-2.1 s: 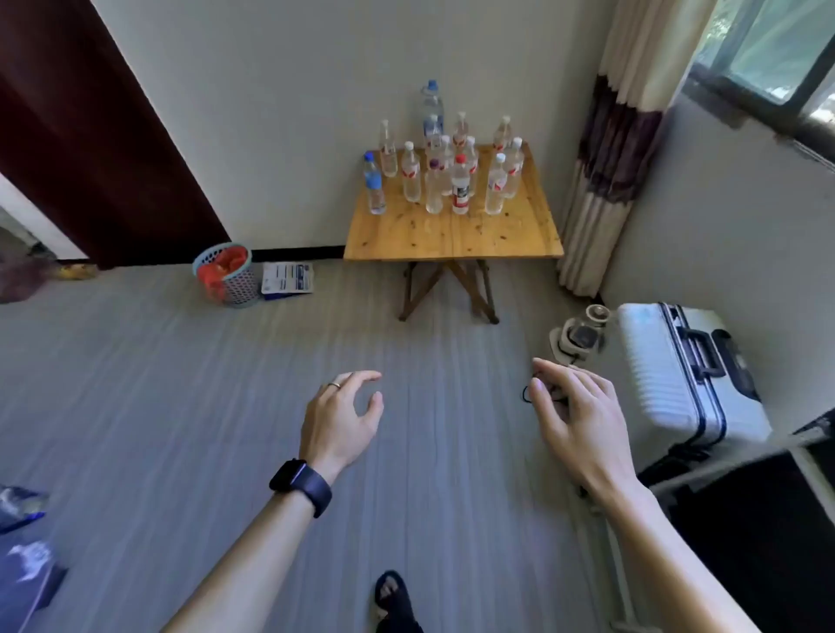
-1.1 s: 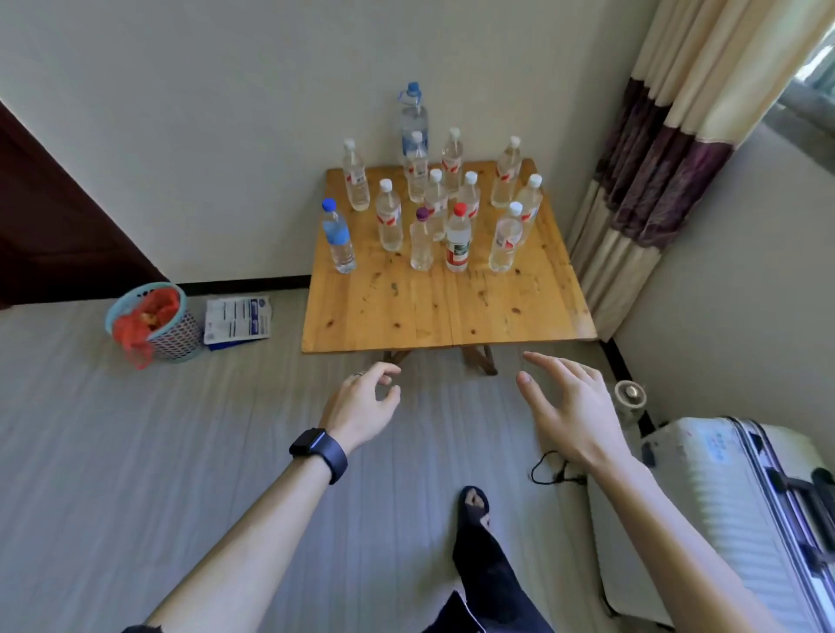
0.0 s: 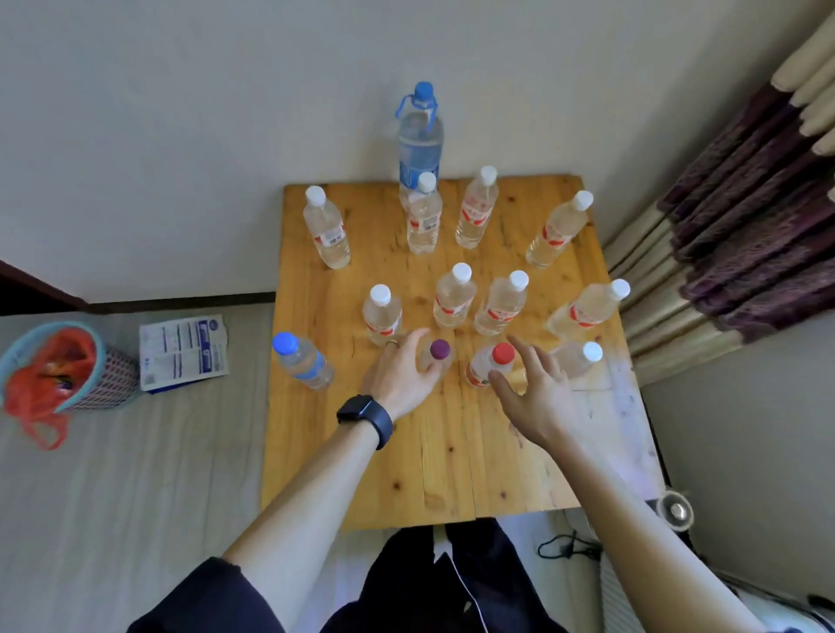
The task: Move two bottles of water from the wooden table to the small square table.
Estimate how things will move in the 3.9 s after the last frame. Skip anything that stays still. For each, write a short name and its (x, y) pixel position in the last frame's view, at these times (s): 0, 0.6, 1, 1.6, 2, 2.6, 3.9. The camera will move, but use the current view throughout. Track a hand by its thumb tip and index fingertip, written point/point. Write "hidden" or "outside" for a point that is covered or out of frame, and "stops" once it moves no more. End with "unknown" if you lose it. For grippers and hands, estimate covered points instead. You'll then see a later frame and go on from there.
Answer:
clear bottle with purple cap: (436, 356) (433, 389) (413, 435) (416, 428) (439, 436) outside hidden
water bottle with red cap: (489, 364) (489, 386) (480, 435) (480, 434) (521, 490) outside hidden
left hand: (442, 357)/(428, 327) (447, 392)/(445, 378) (421, 440)/(431, 427) (450, 421)/(436, 407) (476, 446)/(464, 440) outside unknown
right hand: (494, 372)/(511, 337) (499, 395)/(503, 378) (488, 447)/(493, 425) (459, 427)/(487, 410) (519, 489)/(540, 473) outside unknown

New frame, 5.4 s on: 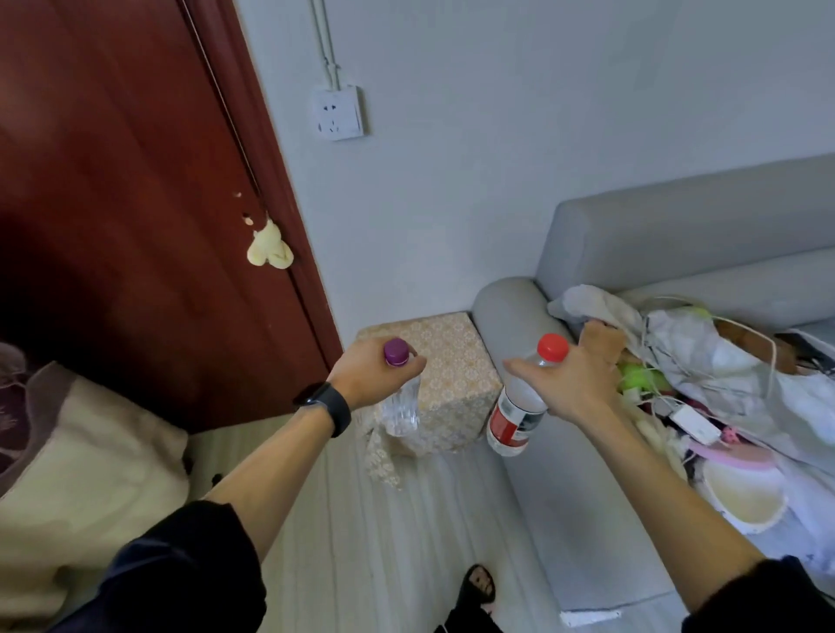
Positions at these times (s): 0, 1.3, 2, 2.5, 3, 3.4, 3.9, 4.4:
clear bottle with purple cap: (399, 389) (415, 315) (440, 324) (439, 323) (446, 281) (442, 286) (443, 286) (444, 256)
water bottle with red cap: (524, 398) (472, 302) (475, 314) (475, 309) (459, 273) (457, 273) (459, 270) (460, 255)
left hand: (424, 356)/(415, 367) (429, 330)/(420, 331) (451, 346)/(436, 343) (445, 352)/(431, 346) (447, 297)/(438, 289) (445, 303)/(433, 301) (444, 303)/(433, 301) (434, 298)/(426, 304)
right hand: (512, 359)/(550, 382) (470, 303)/(479, 318) (464, 335)/(476, 331) (476, 334)/(475, 327) (458, 287)/(457, 280) (456, 285)/(457, 278) (453, 284)/(457, 276) (461, 286)/(457, 286)

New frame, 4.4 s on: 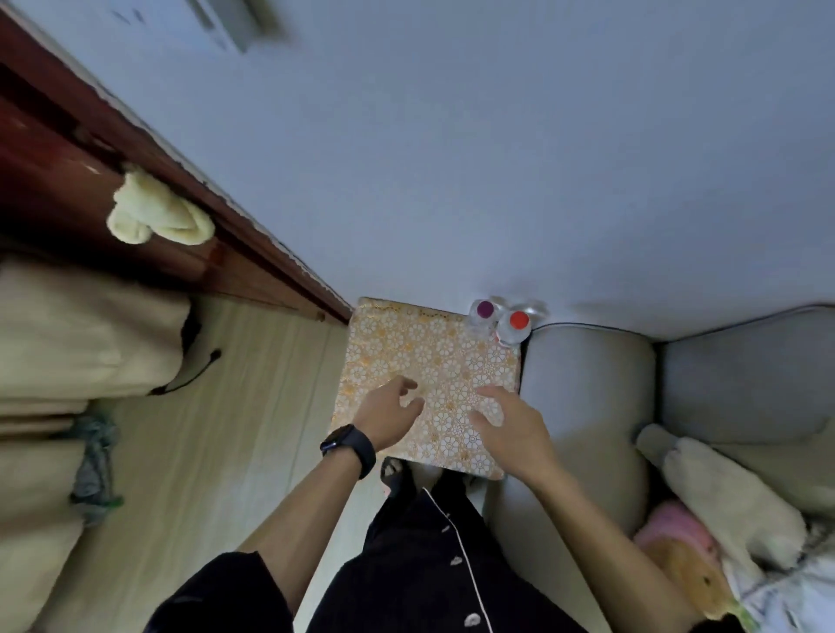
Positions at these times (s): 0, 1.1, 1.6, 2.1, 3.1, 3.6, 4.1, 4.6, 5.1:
left hand: (422, 396)/(415, 383) outside unknown
right hand: (472, 408)/(476, 387) outside unknown

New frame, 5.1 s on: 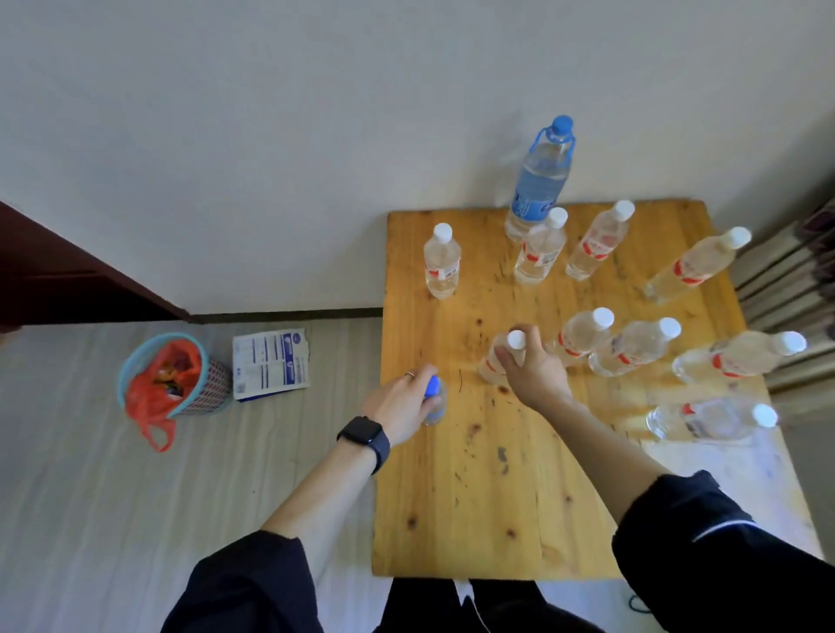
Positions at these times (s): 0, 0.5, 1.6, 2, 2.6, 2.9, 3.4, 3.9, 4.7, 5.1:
small water bottle with blue cap: (432, 395) (420, 419) (423, 457) (430, 455) outside outside hidden hidden hidden hidden
water bottle with white cap and red label: (502, 356) (491, 423) (486, 462) (495, 468) outside outside hidden hidden hidden hidden
left hand: (437, 393)/(433, 373) (430, 411)/(400, 397) (449, 467)/(434, 442) (454, 470)/(439, 444) outside outside unknown
right hand: (498, 346)/(513, 336) (493, 422)/(501, 411) (464, 460)/(485, 442) (478, 464)/(500, 451) outside outside unknown

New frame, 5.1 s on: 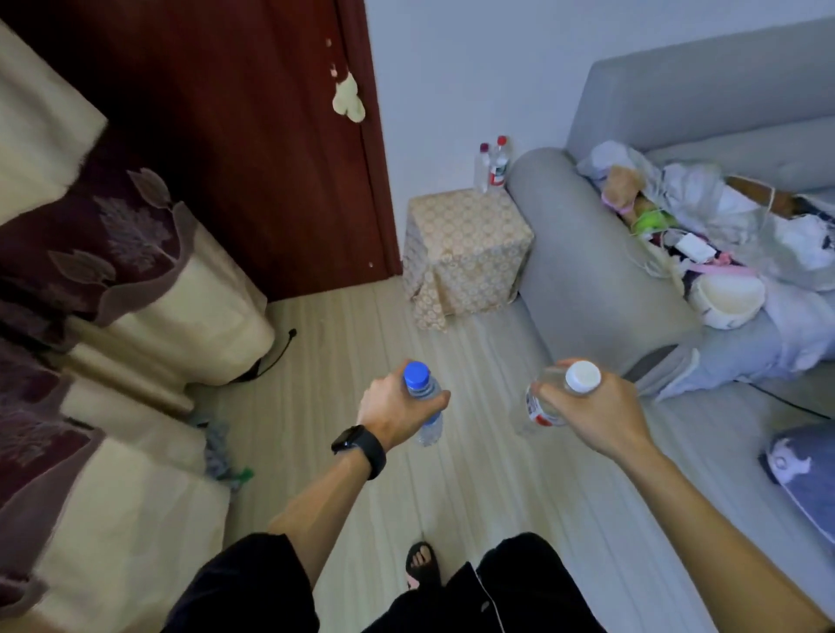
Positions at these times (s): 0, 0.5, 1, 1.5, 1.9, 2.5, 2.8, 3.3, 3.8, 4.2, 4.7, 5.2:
small water bottle with blue cap: (423, 401) (475, 245) (478, 179) (473, 150) (481, 152) (488, 178) (484, 188) (486, 177) (483, 167) stops
water bottle with white cap and red label: (557, 395) (571, 235) (546, 164) (541, 134) (528, 142) (517, 178) (518, 179) (515, 170) (501, 160) (503, 161) (503, 160) (504, 153)
left hand: (446, 391)/(425, 385) (493, 237)/(476, 239) (492, 173)/(480, 174) (487, 148)/(475, 150) (494, 151)/(482, 153) (499, 179)/(487, 176) (496, 188)/(474, 191) (495, 177)/(479, 178) (491, 169)/(478, 168) (493, 167)/(480, 168) (494, 170)/(481, 168) (492, 153)/(481, 151)
right hand: (534, 386)/(548, 387) (556, 224)/(563, 223) (536, 153)/(543, 158) (533, 128)/(539, 128) (519, 139)/(523, 139) (507, 178)/(513, 178) (507, 179)/(520, 175) (507, 168)/(517, 170) (493, 159)/(502, 159) (495, 160)/(503, 160) (495, 160)/(501, 158) (510, 137)/(514, 133)

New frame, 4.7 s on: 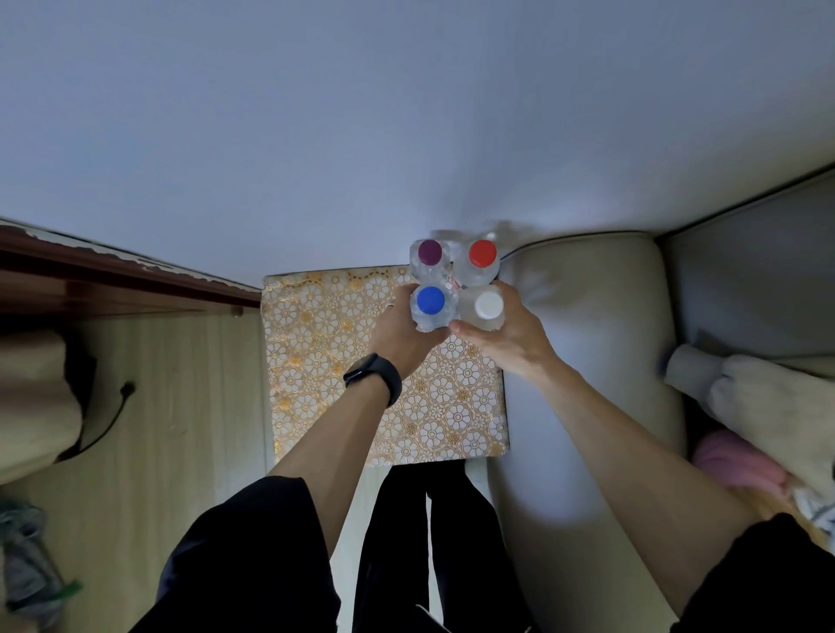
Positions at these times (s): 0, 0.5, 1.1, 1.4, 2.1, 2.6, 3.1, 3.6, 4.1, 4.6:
left hand: (449, 326)/(424, 293) (425, 367)/(403, 323) outside/(74, 587) outside unknown
right hand: (450, 324)/(481, 284) (489, 361)/(519, 303) (298, 595)/(283, 506) outside unknown

